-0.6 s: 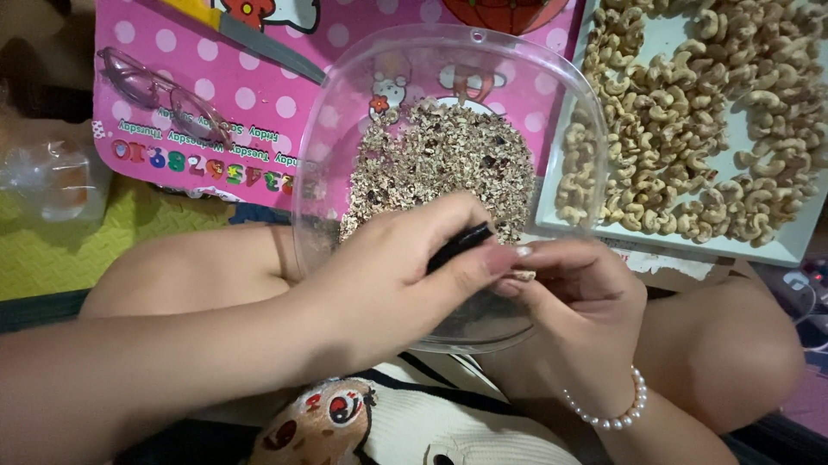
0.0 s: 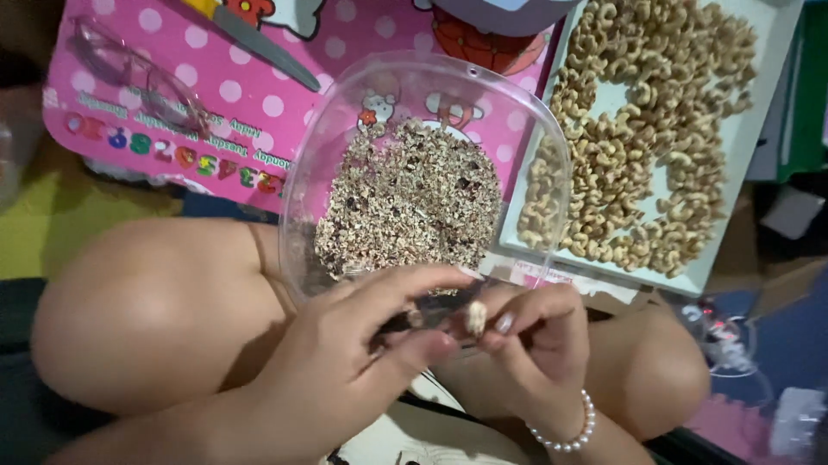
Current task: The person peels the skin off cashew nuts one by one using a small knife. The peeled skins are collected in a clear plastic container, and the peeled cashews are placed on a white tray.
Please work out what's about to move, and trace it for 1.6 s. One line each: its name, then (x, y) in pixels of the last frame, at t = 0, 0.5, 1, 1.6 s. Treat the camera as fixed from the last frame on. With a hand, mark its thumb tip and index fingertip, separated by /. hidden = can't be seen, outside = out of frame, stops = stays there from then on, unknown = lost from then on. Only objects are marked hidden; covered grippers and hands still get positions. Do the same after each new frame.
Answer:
small black-handled knife: (404, 329) (377, 313) (422, 294) (420, 284)
cashew nut: (476, 318) (442, 303) (466, 303) (463, 314)
left hand: (445, 336)/(462, 282) (430, 318)/(433, 292) (425, 306)/(421, 292) (405, 286)/(415, 273)
right hand: (494, 333)/(512, 323) (442, 326)/(444, 302) (455, 320)/(469, 300) (452, 324)/(469, 311)

